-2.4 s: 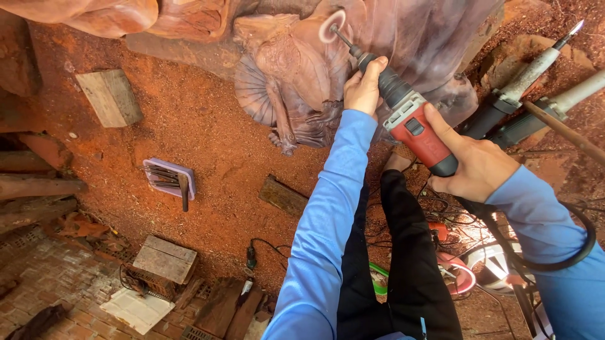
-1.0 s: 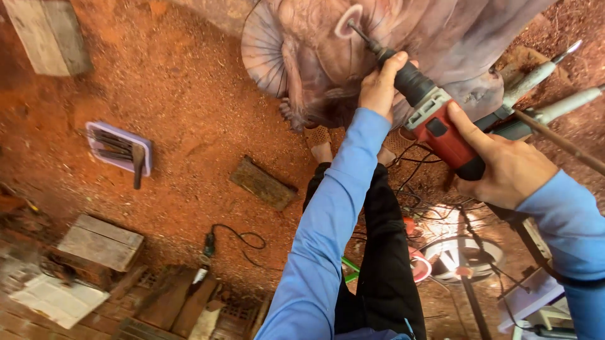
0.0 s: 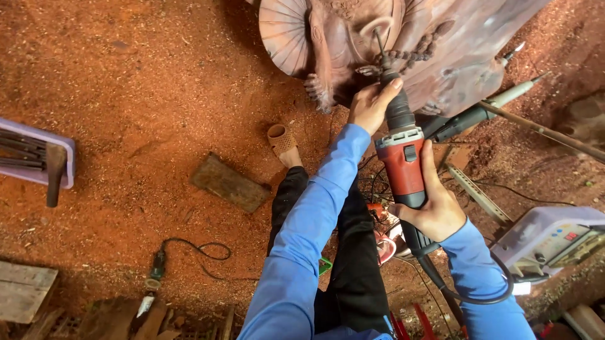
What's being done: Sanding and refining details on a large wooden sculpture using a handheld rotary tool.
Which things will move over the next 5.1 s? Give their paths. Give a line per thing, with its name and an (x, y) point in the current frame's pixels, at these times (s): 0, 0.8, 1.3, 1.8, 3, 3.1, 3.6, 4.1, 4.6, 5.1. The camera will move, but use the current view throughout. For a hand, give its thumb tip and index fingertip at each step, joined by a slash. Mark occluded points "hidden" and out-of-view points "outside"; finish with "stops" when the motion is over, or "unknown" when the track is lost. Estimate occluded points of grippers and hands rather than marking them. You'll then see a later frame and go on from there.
red and black rotary sanding tool: (403, 159) (492, 117) (518, 86) (511, 93) (493, 113) (496, 111) (477, 104) (440, 153) (380, 170) (387, 170)
left hand: (402, 83)/(399, 87) (436, 52)/(440, 75) (446, 37)/(451, 59) (441, 44)/(449, 68) (429, 64)/(437, 70) (433, 60)/(442, 69) (416, 54)/(419, 54) (411, 81)/(403, 84) (367, 106)/(363, 116) (369, 106)/(365, 115)
right hand: (388, 209)/(428, 139) (521, 179)/(513, 83) (570, 140)/(534, 50) (557, 149)/(526, 59) (544, 166)/(506, 83) (542, 166)/(513, 81) (515, 159)/(492, 73) (452, 213)/(462, 132) (379, 227)/(399, 157) (393, 226)/(407, 155)

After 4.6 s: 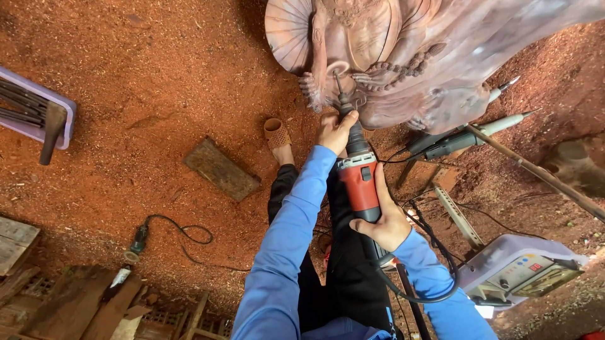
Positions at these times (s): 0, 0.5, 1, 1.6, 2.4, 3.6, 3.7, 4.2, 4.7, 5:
red and black rotary sanding tool: (359, 175) (366, 176) (363, 177) (349, 182) (338, 192) (326, 196) (326, 195) (329, 196) (331, 195) (335, 199)
left hand: (357, 113)/(353, 123) (358, 113)/(355, 122) (359, 118)/(352, 121) (352, 124)/(341, 120) (342, 137)/(330, 132) (326, 140)/(313, 146) (326, 139)/(314, 144) (331, 143)/(321, 145) (332, 141)/(323, 139) (340, 146)/(338, 143)
right hand: (349, 227)/(377, 165) (361, 228)/(385, 164) (356, 231)/(380, 167) (339, 233)/(369, 177) (333, 244)/(361, 188) (335, 247)/(356, 193) stops

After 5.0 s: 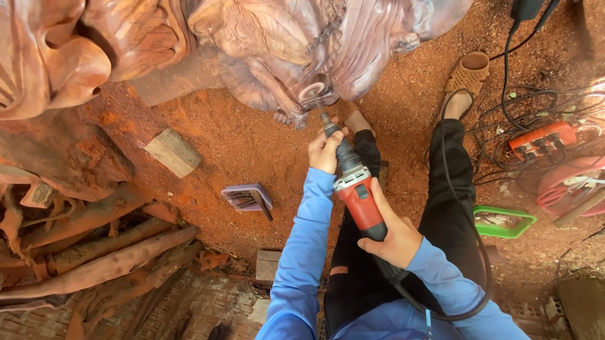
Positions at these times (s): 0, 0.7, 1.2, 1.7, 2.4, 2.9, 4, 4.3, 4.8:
red and black rotary sanding tool: (356, 191) (355, 191) (356, 191) (352, 190) (348, 193) (349, 191) (354, 179) (349, 173) (348, 161)
left hand: (343, 134)/(346, 128) (344, 134)/(343, 137) (344, 135)/(343, 137) (338, 135)/(338, 136) (337, 138)/(336, 138) (333, 138)/(333, 137) (334, 127)/(335, 128) (327, 123)/(330, 131) (319, 109)/(328, 114)
right hand: (356, 245)/(370, 178) (351, 243)/(370, 177) (351, 244)/(370, 177) (350, 242)/(367, 176) (345, 244)/(364, 179) (350, 243)/(363, 178) (360, 229)/(369, 166) (359, 224)/(363, 159) (361, 211)/(359, 145)

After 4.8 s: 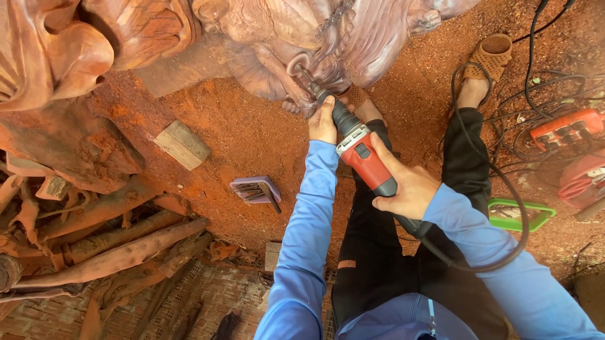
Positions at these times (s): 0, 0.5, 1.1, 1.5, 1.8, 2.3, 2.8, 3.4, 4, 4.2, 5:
red and black rotary sanding tool: (359, 152) (360, 148) (363, 148) (359, 142) (349, 137) (354, 166) (349, 172) (341, 158) (433, 236) (487, 236) (523, 235)
left hand: (329, 98)/(338, 103) (333, 93)/(338, 97) (336, 92)/(342, 101) (330, 86)/(338, 96) (320, 83)/(328, 97) (340, 110)/(338, 122) (331, 116)/(330, 126) (318, 102)/(320, 112) (372, 171)/(395, 178) (442, 225)/(439, 208) (361, 71)/(371, 55)
right hand: (373, 205)/(371, 135) (378, 203)/(374, 133) (379, 202)/(375, 132) (377, 197)/(370, 126) (364, 195)/(359, 121) (355, 228)/(366, 157) (356, 231)/(362, 164) (353, 223)/(350, 152) (442, 298)/(429, 255) (478, 297)/(466, 257) (512, 295)/(486, 252)

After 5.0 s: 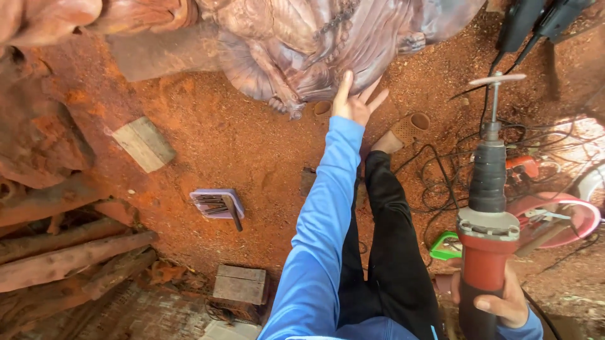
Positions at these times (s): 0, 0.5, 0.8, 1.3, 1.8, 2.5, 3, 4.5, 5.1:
red and black rotary sanding tool: (487, 241) (475, 228) (463, 211) (386, 147) (363, 99) (349, 98) (356, 99) (342, 118) (345, 120)
left hand: (346, 74)/(355, 65) (347, 70)/(346, 71) (374, 89)/(385, 85) (341, 109)/(369, 81) (300, 86)/(319, 45) (295, 86)/(313, 46) (300, 85)/(311, 48) (284, 91)/(297, 61) (287, 99)/(299, 57)
right hand: (478, 301)/(451, 260) (464, 291)/(447, 248) (454, 280)/(463, 227) (436, 227)/(369, 130) (445, 154)/(362, 55) (424, 148)/(334, 69) (436, 152)/(351, 60) (392, 173)/(348, 67) (403, 175)/(347, 74)

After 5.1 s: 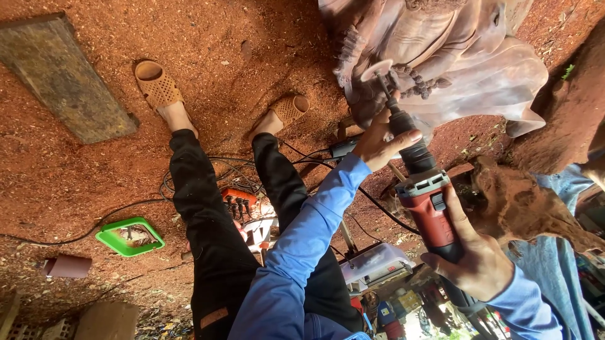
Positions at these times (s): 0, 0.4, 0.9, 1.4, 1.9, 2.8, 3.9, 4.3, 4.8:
red and black rotary sanding tool: (427, 199) (429, 193) (424, 187) (426, 191) (423, 186) (421, 186) (423, 197) (386, 198) (332, 184)
left hand: (416, 133)/(400, 91) (432, 126)/(414, 93) (417, 123)/(409, 125) (411, 127)/(399, 90) (408, 120)/(400, 89) (406, 124)/(396, 96) (411, 135)/(398, 105) (402, 140)/(389, 144) (372, 144)/(353, 143)
right hand: (429, 260)/(453, 185) (427, 255)/(461, 182) (425, 249)/(453, 172) (432, 252)/(452, 176) (427, 246)/(449, 169) (427, 245)/(447, 171) (426, 253)/(451, 183) (368, 245)/(405, 188) (301, 219)/(346, 188)

